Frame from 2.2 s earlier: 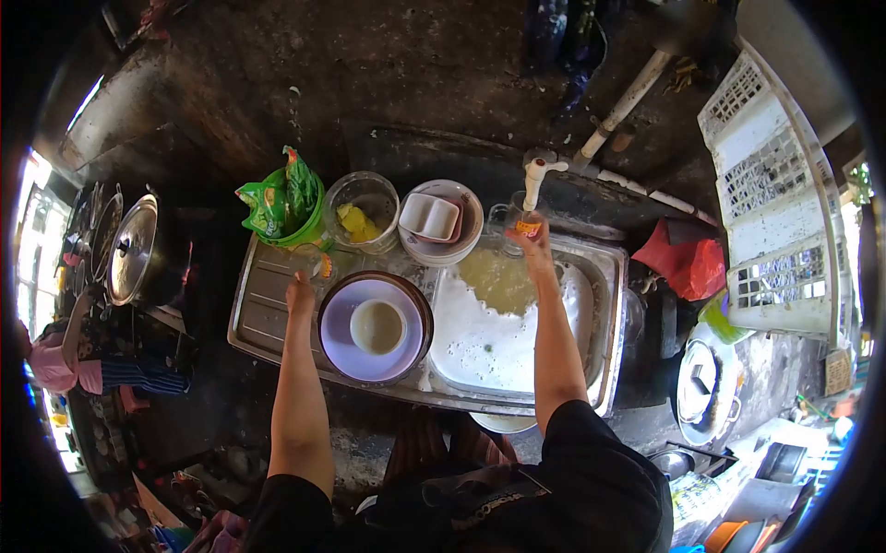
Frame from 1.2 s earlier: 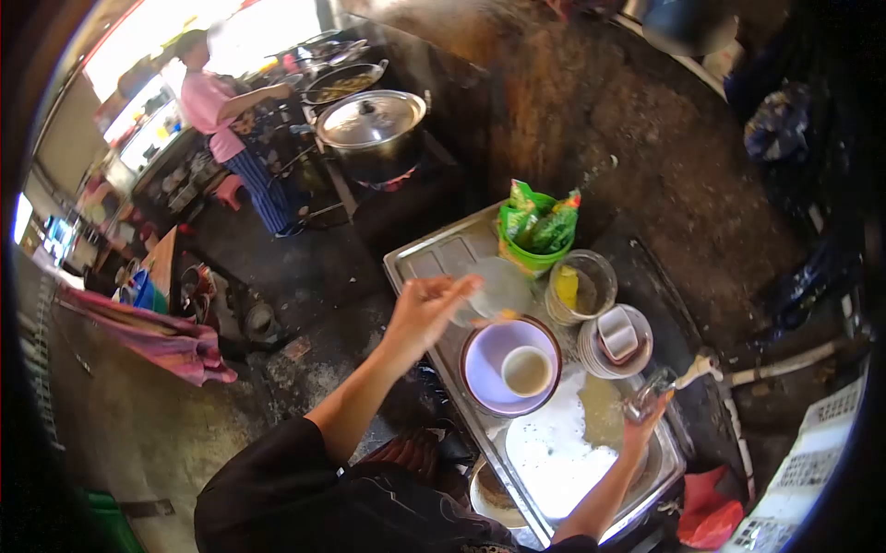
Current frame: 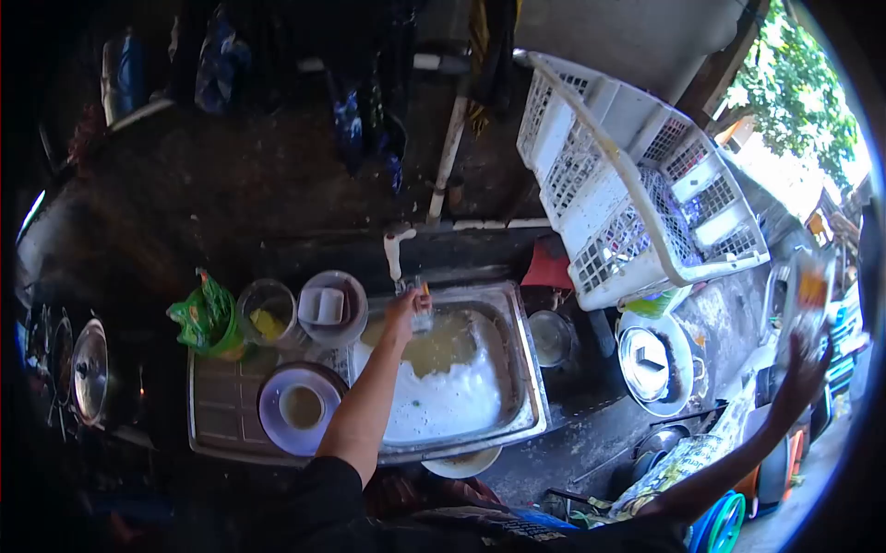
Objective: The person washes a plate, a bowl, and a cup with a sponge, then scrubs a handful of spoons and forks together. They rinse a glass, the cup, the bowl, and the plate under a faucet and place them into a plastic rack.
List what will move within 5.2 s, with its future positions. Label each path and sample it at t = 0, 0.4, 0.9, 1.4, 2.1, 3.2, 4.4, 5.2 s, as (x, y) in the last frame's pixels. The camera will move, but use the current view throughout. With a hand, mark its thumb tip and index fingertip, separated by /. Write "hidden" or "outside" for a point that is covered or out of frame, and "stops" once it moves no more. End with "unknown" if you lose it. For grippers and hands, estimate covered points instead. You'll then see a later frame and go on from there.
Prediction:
clear glass mug with orange print: (807, 297) (596, 157) hidden hidden hidden hidden hidden hidden
clear glass mug with orange print: (415, 304) (397, 305) (403, 291) (405, 320) (394, 311) (402, 305) (394, 306) (396, 310)
stack of brown plates topped with a lavender bowl: (302, 409) (302, 409) (302, 409) (302, 409) (302, 408) (261, 395) stops
left hand: (414, 288)/(423, 290) (403, 292)/(410, 295) (414, 289)/(421, 298) (395, 323)/(403, 332) (343, 417)/(339, 409) (331, 351)/(342, 354) (318, 477)/(323, 478) (321, 488)/(326, 488)
right hand: (792, 340)/(817, 326) (623, 155)/(615, 123) (672, 108)/(653, 61) (423, 331)/(417, 321) (394, 315)/(397, 302) (401, 295)/(399, 296) (402, 292)/(386, 294) (392, 298)/(390, 292)

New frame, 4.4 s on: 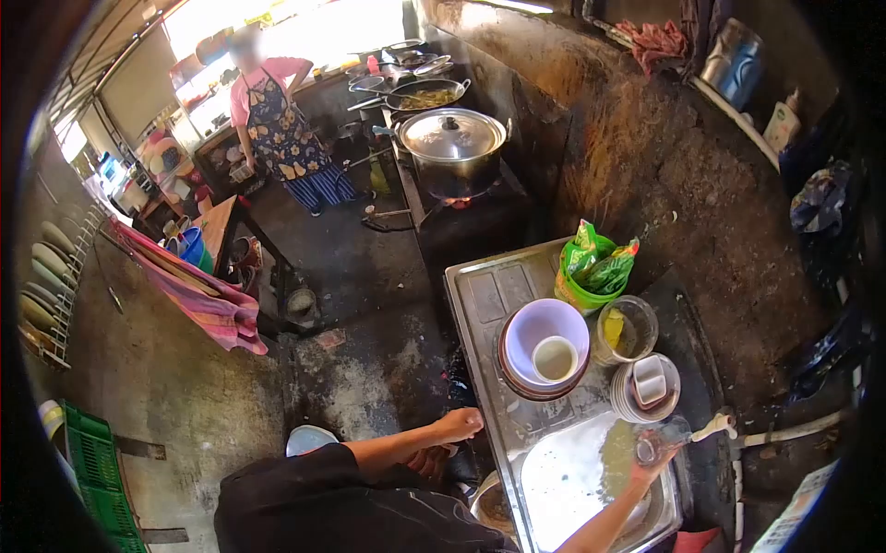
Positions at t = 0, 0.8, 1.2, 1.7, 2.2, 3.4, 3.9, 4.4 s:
small cream-white bowl: (554, 358) (554, 358) (554, 358) (556, 360) (561, 353) (543, 447) (538, 449) (540, 457)
left hand: (482, 424)/(481, 427) (467, 425)/(466, 427) (467, 418)/(468, 420) (547, 387)/(568, 343) (562, 378)/(570, 333) (544, 447)/(557, 426) (536, 450)/(546, 425) (542, 456)/(552, 429)
right hand: (675, 445)/(666, 429) (673, 442)/(670, 433) (660, 448)/(657, 439) (665, 443)/(659, 434) (671, 448)/(667, 435) (665, 453)/(661, 439) (660, 451)/(656, 441) (655, 448)/(654, 437)

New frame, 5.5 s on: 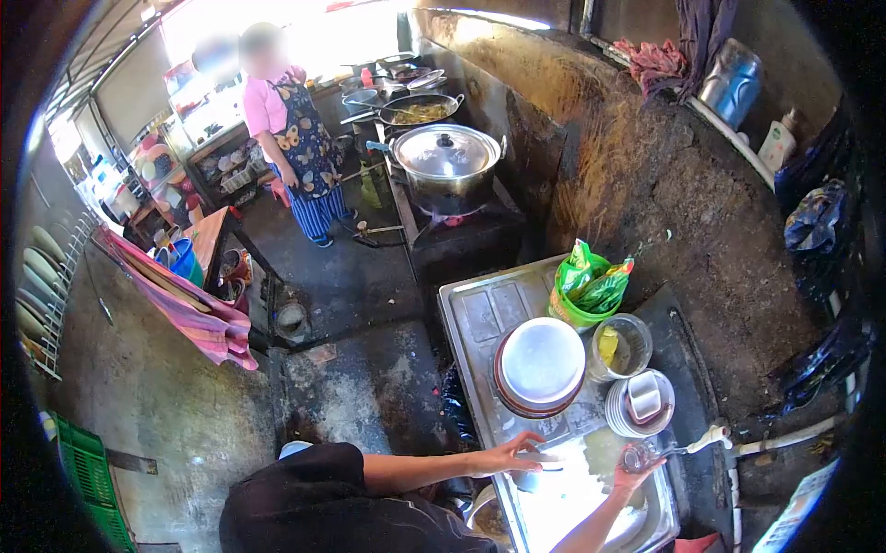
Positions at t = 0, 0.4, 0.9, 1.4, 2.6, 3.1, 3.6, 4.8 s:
small cream-white bowl: (534, 469) (540, 469) (614, 468) (650, 465) (668, 465) stops
left hand: (537, 465)/(544, 444) (543, 462)/(549, 448) (624, 461)/(612, 449) (670, 449)/(655, 455) (679, 450)/(679, 459) (687, 453)/(669, 456) (686, 447)/(673, 454) (686, 446)/(679, 451)
right hand: (665, 458)/(655, 447) (665, 452)/(661, 440) (647, 478)/(648, 471) outside unknown

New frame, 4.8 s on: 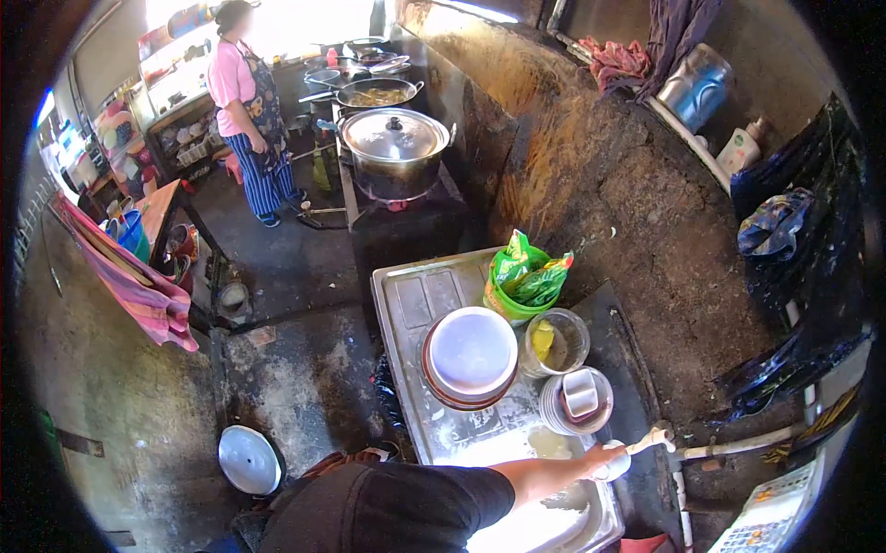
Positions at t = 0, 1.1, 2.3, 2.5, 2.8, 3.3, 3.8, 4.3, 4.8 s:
small cream-white bowl: (611, 460) (596, 450) (703, 512) hidden hidden hidden hidden hidden hidden
small white cup: hidden (563, 475) (606, 467) (609, 463) (619, 463) (604, 465) (611, 450) (726, 495) hidden
white rectangular plastic container: (580, 394) (580, 394) (580, 394) (580, 394) (580, 394) (580, 394) (587, 404) (593, 404) (609, 452)
pink rectangular plastic container: hidden hidden hidden hidden hidden (592, 416) (593, 416) (593, 415) (605, 461)
left hand: (626, 447)/(619, 451) (572, 461)/(567, 469) (626, 457)/(627, 460) (613, 451)/(617, 446) (618, 454)/(630, 447) (605, 463)/(615, 442) (565, 411)/(602, 397) (576, 418)/(610, 391) (598, 469)/(620, 433)
right hand: outside/(758, 543) (600, 461)/(607, 451) (675, 527)/(724, 508) unknown

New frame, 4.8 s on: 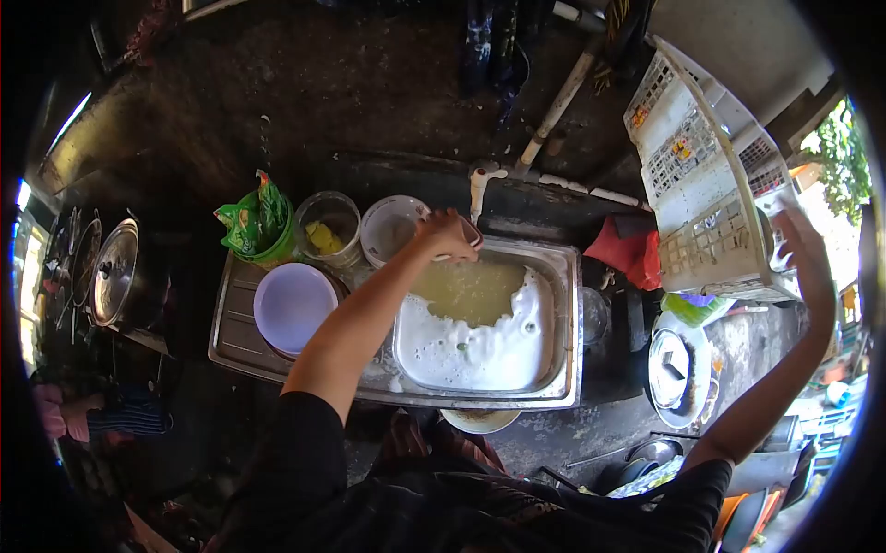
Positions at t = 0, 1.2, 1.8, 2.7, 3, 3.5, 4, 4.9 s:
white rectangular plastic container: (461, 235) (489, 235) (473, 230) (470, 255) (477, 252) (480, 240) (492, 239) hidden
pink rectangular plastic container: (464, 245) (480, 257) (459, 261) (457, 245) (464, 247) (454, 277) (475, 246) (488, 239)
left hand: (468, 256)/(448, 214) (472, 226)/(479, 226) (452, 253)/(450, 245) (458, 246)/(465, 232) (458, 247)/(466, 234) (450, 276)/(453, 261) (474, 238)/(482, 241) (479, 230)/(475, 231)
right hand: (788, 226)/(788, 215) (500, 223)/(501, 235) (483, 218)/(483, 218) (481, 243)/(483, 235) (485, 242)/(490, 242) (478, 235)/(468, 228) (505, 236)/(505, 228) (741, 226)/(733, 196)

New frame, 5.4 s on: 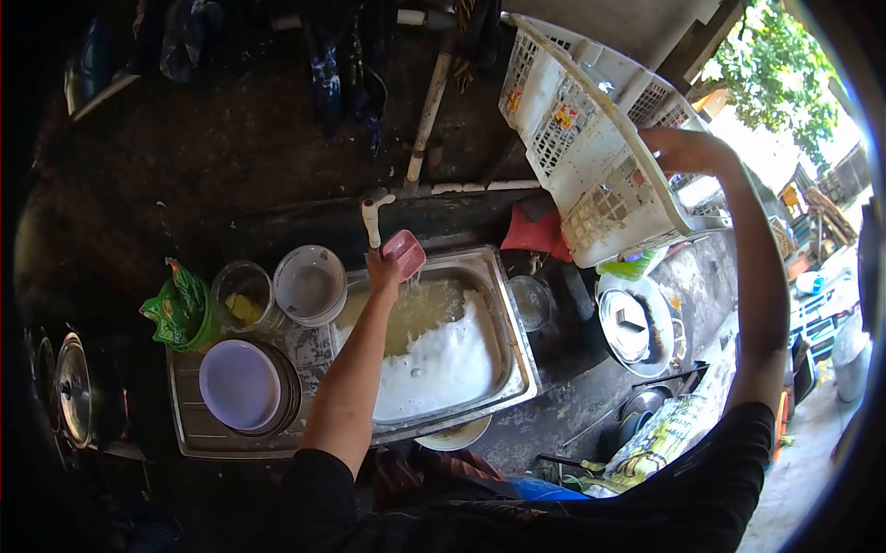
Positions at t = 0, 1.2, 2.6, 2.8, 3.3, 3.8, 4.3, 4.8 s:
pink rectangular plastic container: (403, 254) (391, 271) (365, 237) (367, 242) (369, 242) (363, 255) (355, 256) (351, 257)
left hand: (390, 251)/(385, 246) (360, 260)/(359, 259) (293, 348)/(298, 348) (287, 353)/(293, 350) (260, 339)/(268, 340) (194, 332)/(210, 341) (159, 326)/(162, 322) (164, 339)/(150, 338)
right hand: (637, 177)/(619, 149) (394, 260)/(393, 259) (375, 232)/(364, 224) (378, 237)/(368, 228) (381, 234)/(370, 230) (376, 246)/(361, 244) (361, 247)/(351, 242) (356, 248)/(344, 240)

